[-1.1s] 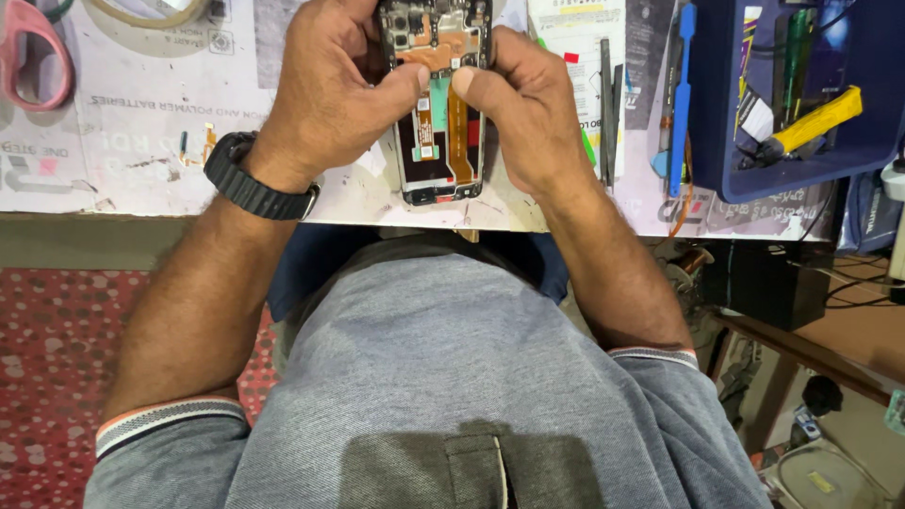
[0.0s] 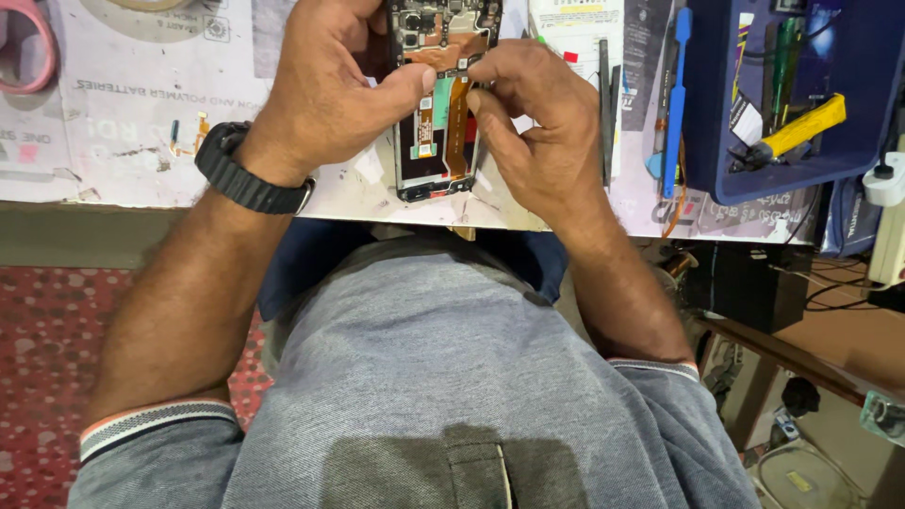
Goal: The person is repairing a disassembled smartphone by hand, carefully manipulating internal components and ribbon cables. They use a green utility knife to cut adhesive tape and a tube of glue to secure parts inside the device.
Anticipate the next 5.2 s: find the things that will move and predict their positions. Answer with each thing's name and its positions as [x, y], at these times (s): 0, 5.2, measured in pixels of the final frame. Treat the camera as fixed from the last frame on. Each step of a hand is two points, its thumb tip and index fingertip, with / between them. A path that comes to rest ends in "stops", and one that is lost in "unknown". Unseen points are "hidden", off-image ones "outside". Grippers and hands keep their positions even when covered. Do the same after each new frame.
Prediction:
disassembled smartphone: [436, 88] [437, 106]
left hand: [435, 71]/[440, 12] [410, 40]/[405, 62]
right hand: [476, 96]/[477, 76] [467, 69]/[472, 25]

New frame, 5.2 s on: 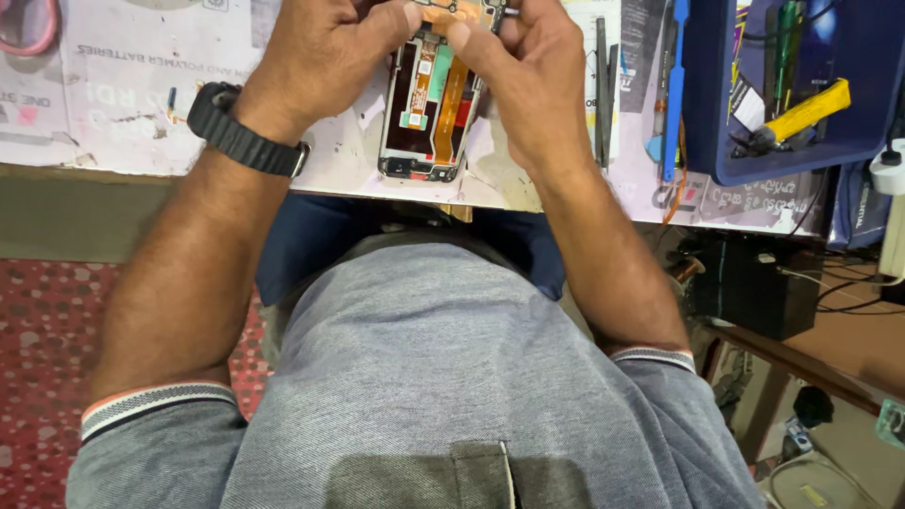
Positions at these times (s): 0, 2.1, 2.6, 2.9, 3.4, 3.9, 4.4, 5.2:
disassembled smartphone: [433, 73] [417, 129] [417, 129] [417, 129] [466, 68] [452, 65] [454, 79] [466, 84]
green utility knife: hidden [537, 77] [537, 77] [537, 77] [537, 77] [537, 77] [591, 119] [569, 168]
right hand: [460, 34]/outside [473, 134]/[489, 138] [459, 162]/[473, 161] [470, 156]/[487, 152] [518, 102]/[531, 83] [564, 63]/[581, 48] [600, 85]/[588, 60] [541, 152]/[541, 123]

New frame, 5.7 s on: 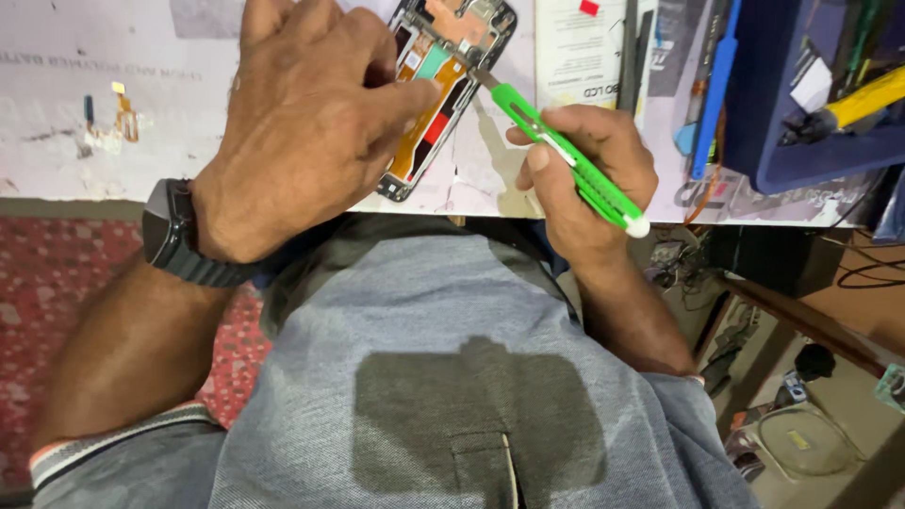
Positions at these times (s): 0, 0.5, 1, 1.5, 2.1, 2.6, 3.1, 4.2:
disassembled smartphone: [436, 88] [429, 62] [428, 66] stops
green utility knife: [564, 154] [569, 139] [547, 158] [546, 154] [552, 141] [553, 136] [556, 132] [560, 125]
left hand: [410, 117]/[430, 94] [426, 157]/[433, 59] [420, 155]/[422, 78] stops
right hand: [542, 144]/[558, 109] [553, 141]/[554, 106] [533, 162]/[546, 130] [532, 160]/[541, 125] [537, 145]/[541, 115] [547, 135]/[542, 114] [555, 129]/[544, 112] [569, 117]/[549, 109]

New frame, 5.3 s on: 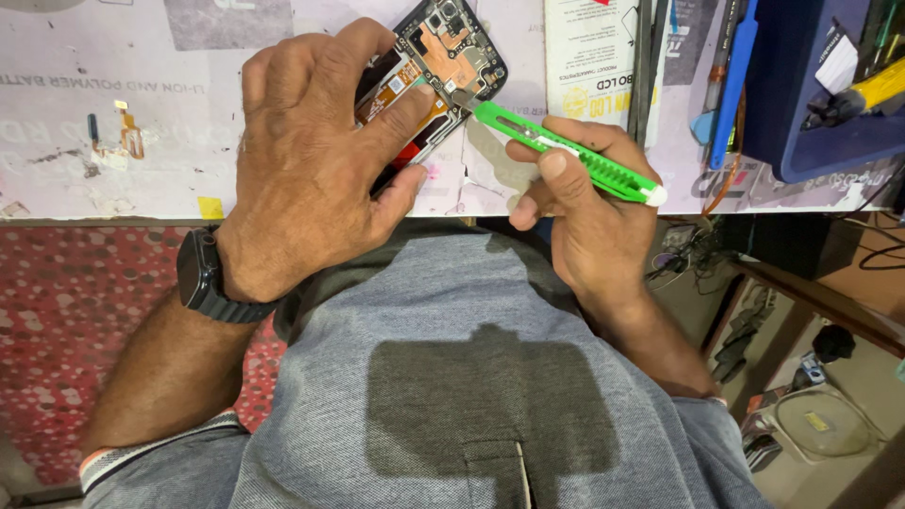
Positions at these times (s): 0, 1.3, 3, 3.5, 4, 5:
disassembled smartphone: [419, 96] [416, 147] [368, 112] [371, 117] [357, 121] [362, 134]
green utility knife: [563, 150] [566, 164] [562, 75] stops
yellow and purple glue tube: hidden hidden [818, 33] hidden hidden [647, 145]
left hand: [419, 177]/[418, 104] [381, 154]/[416, 93] [327, 141]/[365, 109] [329, 111]/[362, 83] [330, 97]/[364, 58] [359, 105]/[370, 99]
right hand: [560, 158]/[553, 129] [562, 181]/[555, 138] [895, 68]/outside outside unknown

